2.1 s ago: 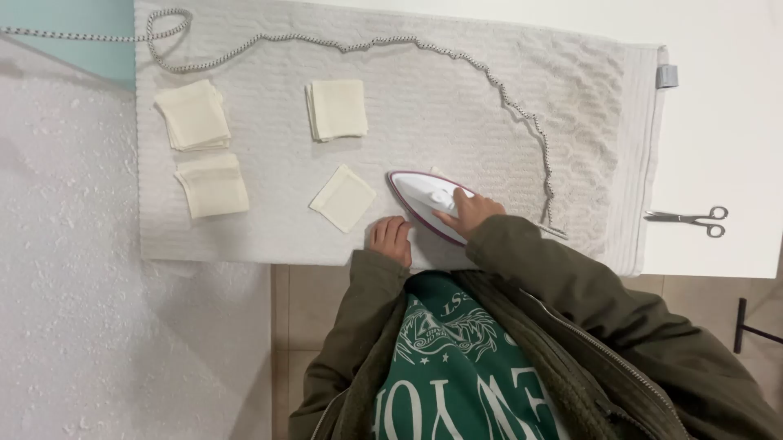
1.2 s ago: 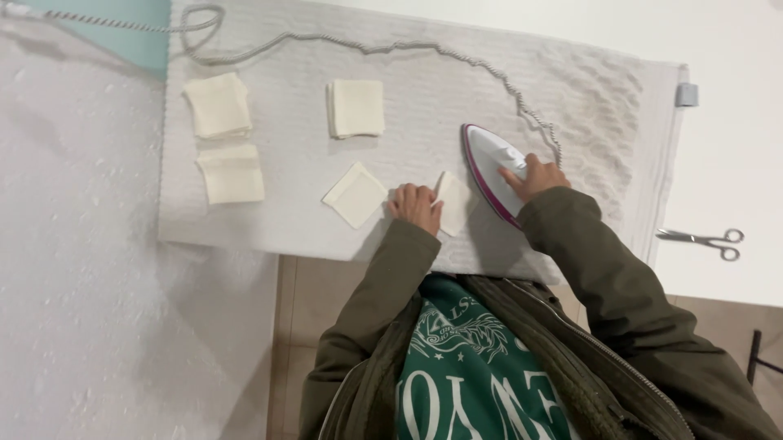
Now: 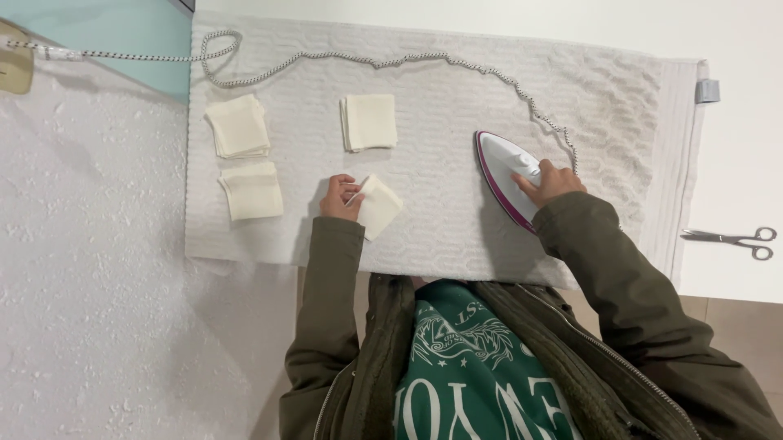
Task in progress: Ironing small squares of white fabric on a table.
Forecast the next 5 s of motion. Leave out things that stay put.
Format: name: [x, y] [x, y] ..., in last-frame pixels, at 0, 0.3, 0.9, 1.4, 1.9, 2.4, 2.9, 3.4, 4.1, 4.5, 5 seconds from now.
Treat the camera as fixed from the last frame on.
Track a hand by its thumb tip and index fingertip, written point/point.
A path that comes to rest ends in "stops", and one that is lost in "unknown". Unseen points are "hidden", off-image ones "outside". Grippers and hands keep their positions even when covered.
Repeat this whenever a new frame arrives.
white and purple iron: [514, 178] [514, 179] [514, 180] [508, 180] [471, 198] [455, 204] [456, 213] [454, 213] [450, 214] [451, 210] [464, 202]
white fabric square: [377, 205] [376, 204] [335, 194] stops
white fabric square: [371, 121] [371, 121] [371, 121] [383, 125] [438, 210] [448, 210] stops
left hand: [363, 197]/[352, 180] [366, 202]/[350, 181] [384, 163]/[379, 141] [395, 147]/[396, 144] [447, 245]/[447, 228] [434, 245]/[436, 230] [421, 240]/[424, 231] [414, 241]/[419, 231] [416, 238]/[420, 231] [416, 241]/[422, 232] [434, 255]/[437, 228]
right hand: [513, 177]/[539, 176] [513, 178]/[539, 178] [509, 178]/[536, 177] [505, 181]/[532, 180] [472, 205]/[494, 194] [452, 211]/[477, 199] [453, 222]/[478, 211] [452, 222]/[476, 207] [447, 222]/[472, 210] [450, 219]/[474, 208] [460, 205]/[485, 197]

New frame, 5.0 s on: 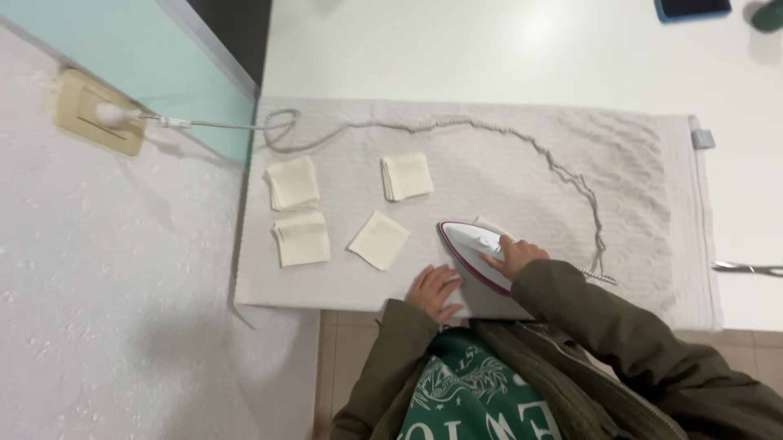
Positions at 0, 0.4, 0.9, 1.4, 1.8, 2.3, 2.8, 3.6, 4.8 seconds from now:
white and purple iron: [485, 254] [491, 252] [495, 255] [498, 253] [494, 249] [500, 252] [501, 247] [498, 235] [501, 233]
left hand: [459, 307]/[460, 279] [463, 311]/[473, 283] [456, 305]/[475, 278] [458, 306]/[475, 276] [463, 302]/[476, 276] [479, 304]/[472, 268] [478, 294]/[470, 260] [484, 297]/[483, 264] [484, 295]/[488, 264]
right hand: [481, 257]/[505, 249] [488, 253]/[511, 244] [493, 257]/[517, 251] [497, 256]/[519, 244] [493, 252]/[516, 245] [498, 253]/[521, 245] [499, 249]/[522, 243] [497, 236]/[521, 233] [500, 233]/[525, 229]

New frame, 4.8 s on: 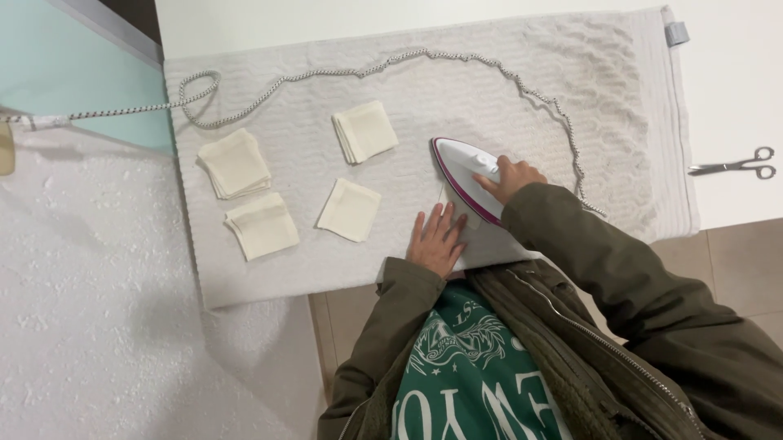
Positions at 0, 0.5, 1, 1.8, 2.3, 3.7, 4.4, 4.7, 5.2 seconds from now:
white and purple iron: [475, 177] [463, 193] [464, 188] [476, 179] [492, 164] [492, 166] [488, 154] [468, 185] [456, 196]
white fabric square: [462, 207] [462, 207] [462, 207] [462, 207] [386, 225] [304, 230] stops
white fabric square: [367, 131] [367, 131] [367, 131] [367, 131] [367, 131] [344, 146] [436, 186] [437, 210] [451, 205]
left hand: [463, 246]/[464, 214] [450, 237]/[444, 223] [449, 236]/[445, 216] [436, 216]/[418, 207] [409, 219]/[398, 212] [344, 163]/[330, 165] [429, 205]/[412, 195] [447, 234]/[434, 208] [416, 228]/[413, 205]
right hand: [474, 178]/[500, 169] [463, 195]/[487, 184] [466, 190]/[494, 182] [476, 181]/[505, 173] [489, 162]/[519, 153] [486, 166]/[517, 160] [489, 162]/[518, 153] [470, 192]/[498, 183] [454, 198]/[480, 191]

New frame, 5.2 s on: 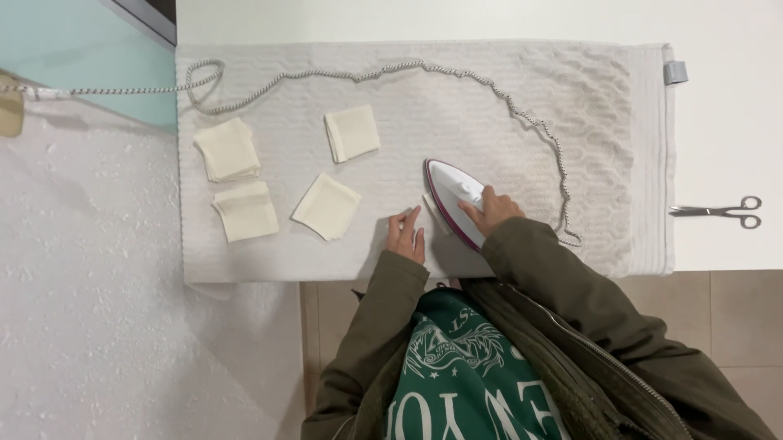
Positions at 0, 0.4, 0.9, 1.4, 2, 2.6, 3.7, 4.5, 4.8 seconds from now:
white and purple iron: [461, 203] [475, 189] [474, 194] [481, 187] [471, 193] stops
left hand: [420, 230]/[419, 207] [430, 231]/[444, 209] [435, 234]/[443, 217] [451, 205]/[443, 183] [444, 192]/[436, 185] [439, 192]/[432, 180] [442, 195]/[438, 183] stops
right hand: [459, 204]/[485, 201] [474, 195]/[499, 192] [474, 194]/[501, 194] [485, 188]/[507, 190] [474, 195]/[499, 193] stops

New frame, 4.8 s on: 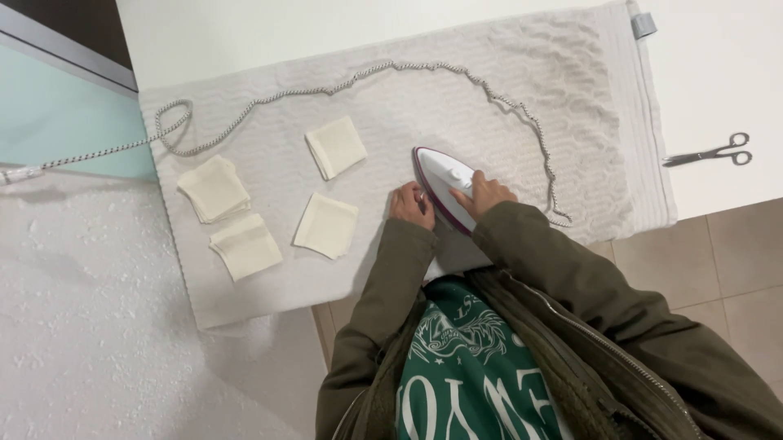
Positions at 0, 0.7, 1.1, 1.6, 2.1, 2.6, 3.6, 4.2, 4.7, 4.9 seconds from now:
white and purple iron: [449, 188] [454, 189] [461, 188] [502, 175] [499, 176] [469, 199] [445, 202] [452, 201] [453, 204] [457, 207]
white fabric square: [443, 209] [443, 209] [443, 209] [440, 200] [423, 189] [424, 220] [434, 210] stops
left hand: [426, 198]/[419, 188] [425, 196]/[417, 186] [428, 196]/[420, 186] [439, 193]/[416, 183] [409, 193]/[394, 175] [412, 236]/[394, 225] [415, 236]/[414, 219] [424, 246]/[429, 233] stops
right hand: [452, 192]/[479, 187] [455, 192]/[482, 185] [465, 192]/[492, 184] [504, 178]/[531, 172] [500, 175]/[528, 166] [469, 203]/[495, 192] [448, 209]/[471, 200] [455, 207]/[478, 201] stops

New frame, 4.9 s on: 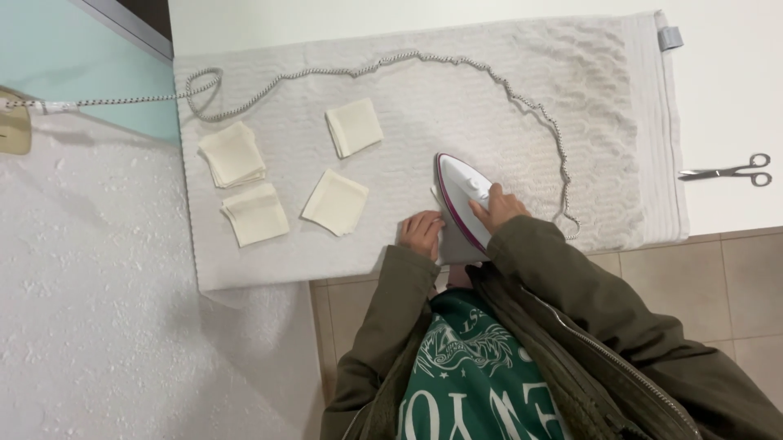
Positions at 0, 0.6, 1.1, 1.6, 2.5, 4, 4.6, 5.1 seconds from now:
white and purple iron: [469, 199] [466, 197] [466, 195] [469, 188] [480, 180] [510, 170] [464, 198] [467, 193]
left hand: [434, 231]/[441, 221] [434, 231]/[442, 221] [432, 235]/[444, 220] [431, 234]/[447, 218] [430, 236]/[449, 220] [432, 238]/[450, 220] [426, 220]/[433, 198] [428, 226]/[440, 198]
right hand: [470, 203]/[494, 197] [468, 200]/[491, 195] [469, 198]/[492, 192] [472, 191]/[495, 185] [482, 181]/[503, 179] [511, 167]/[535, 168] [464, 198]/[486, 195] [467, 193]/[491, 192]

